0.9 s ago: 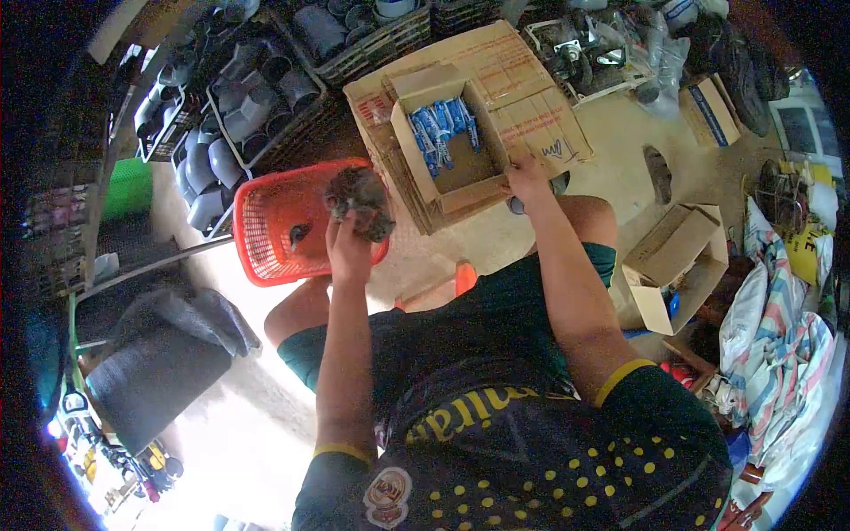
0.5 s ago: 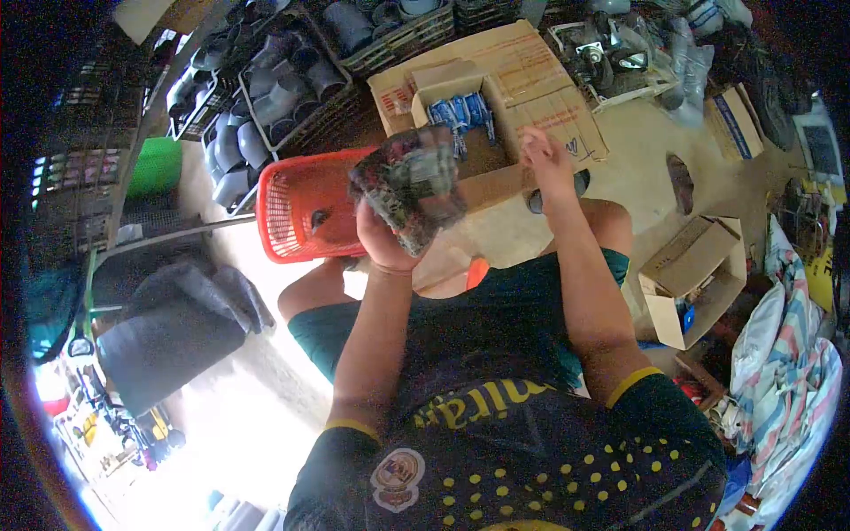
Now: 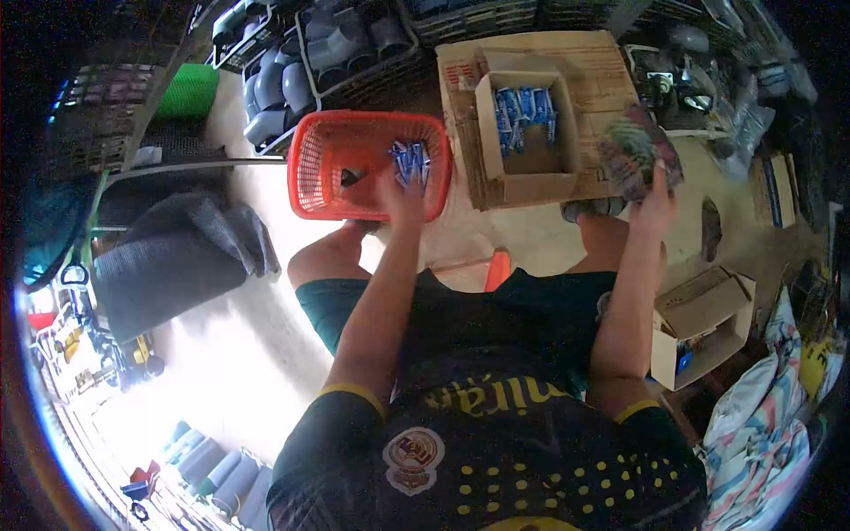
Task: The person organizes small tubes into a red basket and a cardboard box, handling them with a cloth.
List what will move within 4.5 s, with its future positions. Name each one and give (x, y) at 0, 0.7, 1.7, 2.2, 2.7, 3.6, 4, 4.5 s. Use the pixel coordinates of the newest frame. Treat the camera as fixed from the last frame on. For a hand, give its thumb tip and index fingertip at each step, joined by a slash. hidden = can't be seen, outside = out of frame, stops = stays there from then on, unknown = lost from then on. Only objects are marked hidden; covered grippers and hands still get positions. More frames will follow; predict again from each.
dark patterned cloth: (639, 153) (617, 143) (626, 156) stops
red plastic basket: (368, 166) (365, 161) (278, 338) (288, 347) (273, 360) (292, 288) (268, 336) (283, 317)
left hand: (411, 178)/(392, 171) (359, 199)/(358, 197) (168, 395)/(175, 346) (225, 452)/(185, 385) (223, 450)/(188, 393) (204, 408)/(185, 372) (216, 438)/(174, 379) (218, 438)/(183, 387)
right hand: (658, 162)/(659, 158) (579, 139)/(603, 124) (509, 271)/(483, 226) (376, 272)/(359, 203) (334, 256)/(338, 233) (518, 127)/(522, 117) (393, 214)/(394, 174) (410, 376)/(398, 369)

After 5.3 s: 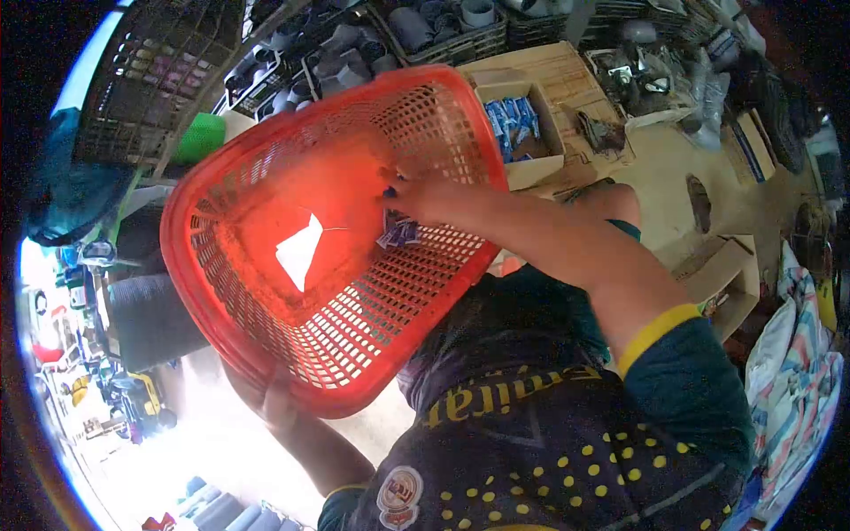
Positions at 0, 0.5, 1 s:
left hand: (281, 372)/(220, 320) (257, 371)/(220, 320) unknown
right hand: (401, 221)/(374, 200) (387, 199)/(390, 195) (547, 117)/(551, 119)

